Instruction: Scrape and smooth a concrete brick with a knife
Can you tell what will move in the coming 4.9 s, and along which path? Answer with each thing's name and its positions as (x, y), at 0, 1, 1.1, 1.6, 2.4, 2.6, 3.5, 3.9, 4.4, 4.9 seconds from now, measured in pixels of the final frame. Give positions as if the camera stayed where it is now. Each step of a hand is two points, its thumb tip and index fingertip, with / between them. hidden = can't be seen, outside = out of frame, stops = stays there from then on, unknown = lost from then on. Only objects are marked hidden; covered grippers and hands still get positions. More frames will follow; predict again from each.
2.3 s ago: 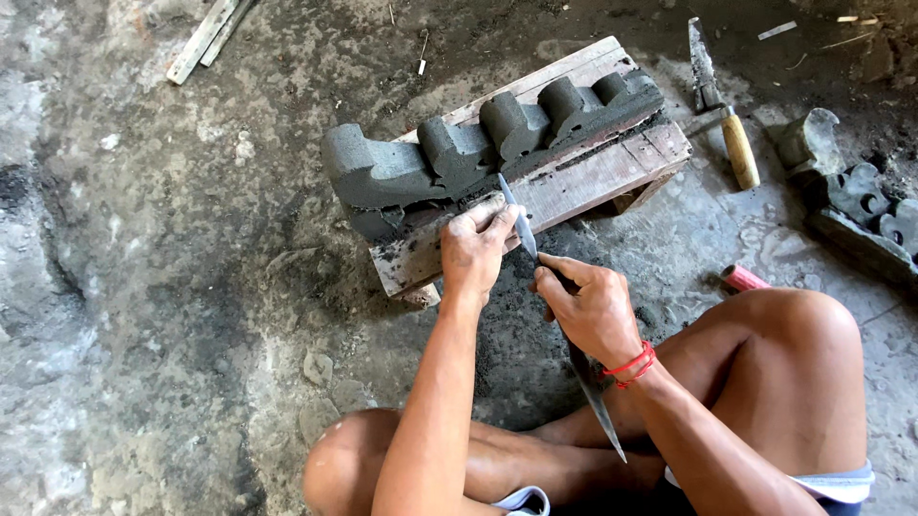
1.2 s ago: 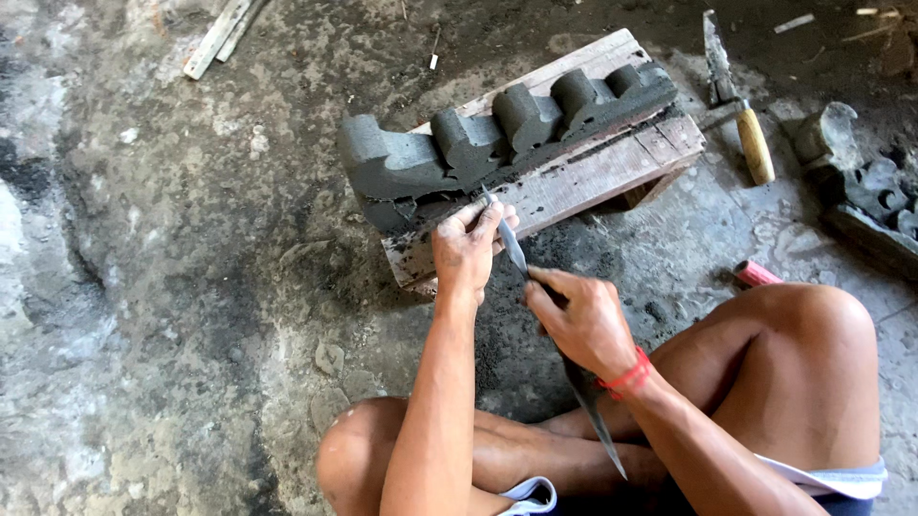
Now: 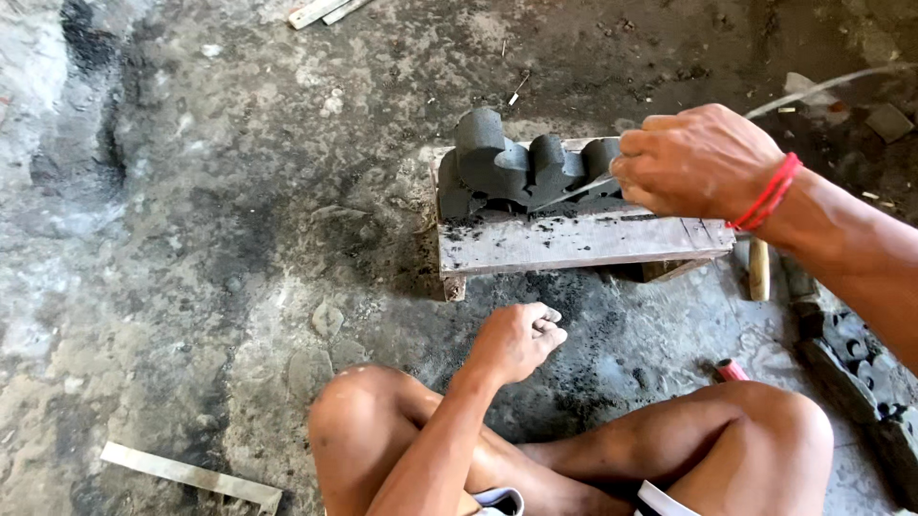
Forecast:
long double-ended metal carving knife: (691, 140) (683, 142) (682, 143) (686, 138) (679, 129) (672, 129) (669, 127) (658, 128) (649, 129) (632, 135)
left hand: (564, 337)/(558, 327) (573, 342)/(565, 331) (572, 342)/(565, 333) (573, 343)/(561, 343) (574, 345)/(567, 335) (575, 344)/(566, 339) (577, 347)/(565, 344) stops
right hand: (625, 179)/(649, 180) (619, 172)/(643, 176) (620, 172)/(643, 175) (622, 169)/(648, 174) (625, 163)/(646, 170) (626, 163)/(646, 169) (629, 158)/(645, 169) (622, 158)/(637, 173) (616, 160)/(626, 173) (597, 171)/(606, 181)

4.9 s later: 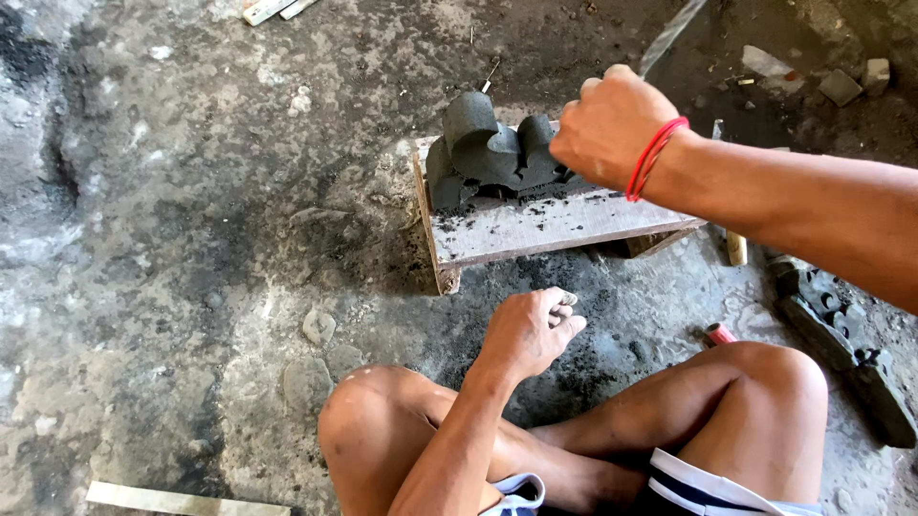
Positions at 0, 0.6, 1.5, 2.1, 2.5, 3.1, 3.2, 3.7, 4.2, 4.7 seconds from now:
long double-ended metal carving knife: (614, 106) (693, 310) (493, 232) (479, 231) (474, 230) (472, 229) (469, 230) (469, 224) (528, 282) (545, 316)
left hand: (581, 325)/(566, 319) (604, 325)/(601, 302) (514, 233)/(507, 224) (510, 225)/(500, 219) (509, 221)/(495, 219) (505, 222)/(490, 221) (505, 221)/(490, 220) (503, 217)/(488, 217) (522, 291)/(513, 287) (514, 318)/(497, 332)
right hand: (582, 145)/(591, 154) (660, 311)/(652, 298) (488, 233)/(470, 245) (482, 222)/(464, 235) (474, 218)/(461, 237) (476, 223)/(454, 237) (474, 222)/(454, 236) (474, 218)/(452, 233) (550, 277)/(532, 275) (565, 343)/(567, 315)

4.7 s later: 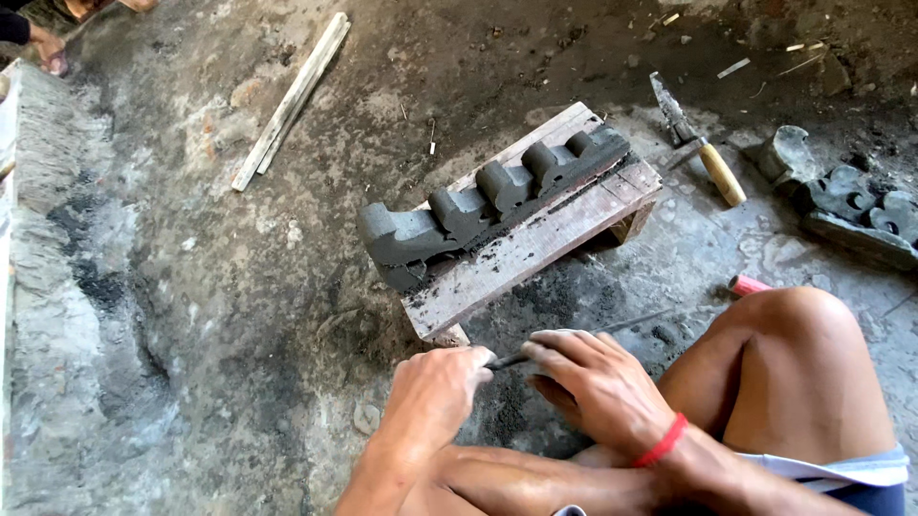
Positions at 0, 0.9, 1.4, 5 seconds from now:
long double-ended metal carving knife: (509, 360) (476, 334) (479, 329) hidden
left hand: (487, 370)/(476, 388) (480, 289)/(474, 277) (481, 291)/(474, 273) unknown
right hand: (530, 381)/(524, 353) (475, 330)/(469, 341) (477, 321)/(470, 330) unknown

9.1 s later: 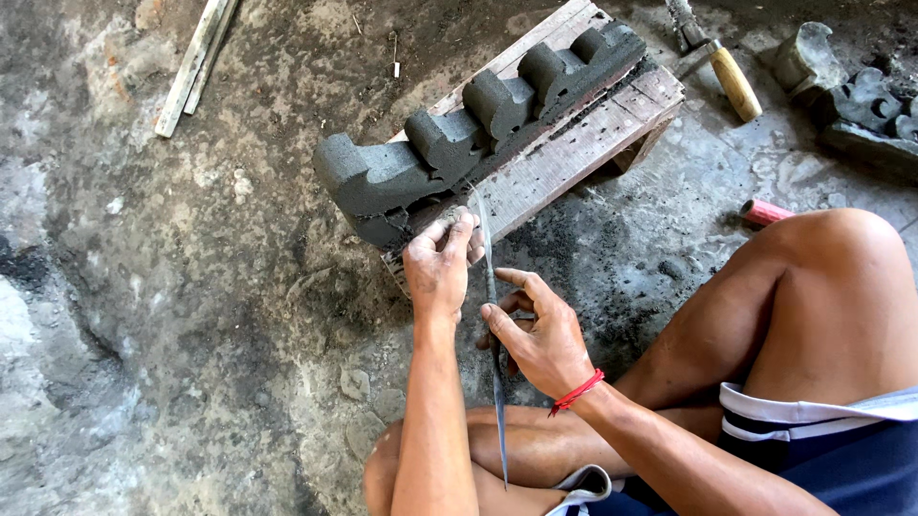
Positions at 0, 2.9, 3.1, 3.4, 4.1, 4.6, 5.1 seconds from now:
long double-ended metal carving knife: (493, 327) hidden (765, 215) (704, 153) (643, 116) (650, 118) (642, 132)

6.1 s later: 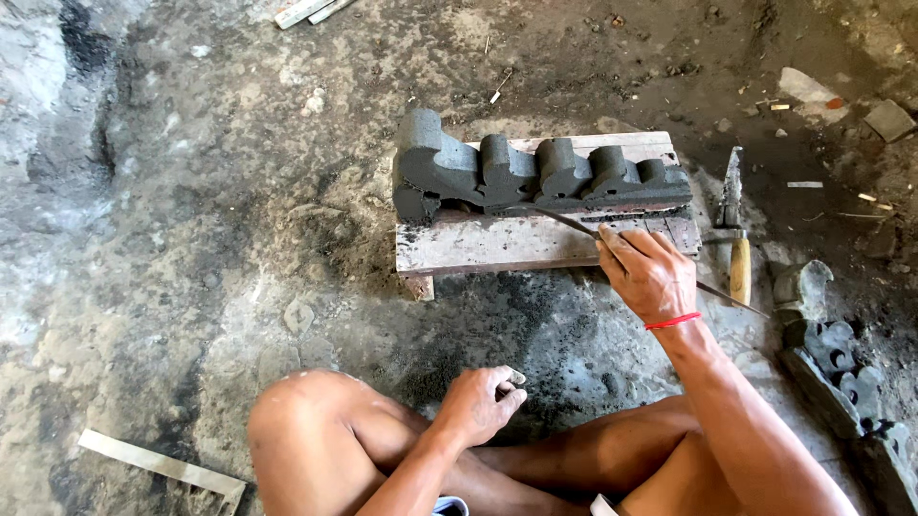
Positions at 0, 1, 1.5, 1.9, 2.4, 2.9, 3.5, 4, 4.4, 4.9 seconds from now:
long double-ended metal carving knife: (625, 245) (610, 251) (613, 256) (603, 255) (642, 267) (664, 251) (683, 249) (689, 251) (715, 251) (715, 249)
right hand: (603, 239)/(602, 225) (587, 244)/(587, 231) (584, 251)/(587, 236) (575, 251)/(573, 235) (605, 259)/(604, 243) (634, 241)/(633, 228) (646, 238)/(645, 227) (650, 240)/(650, 228) (678, 235)/(676, 225) (675, 236)/(673, 225)

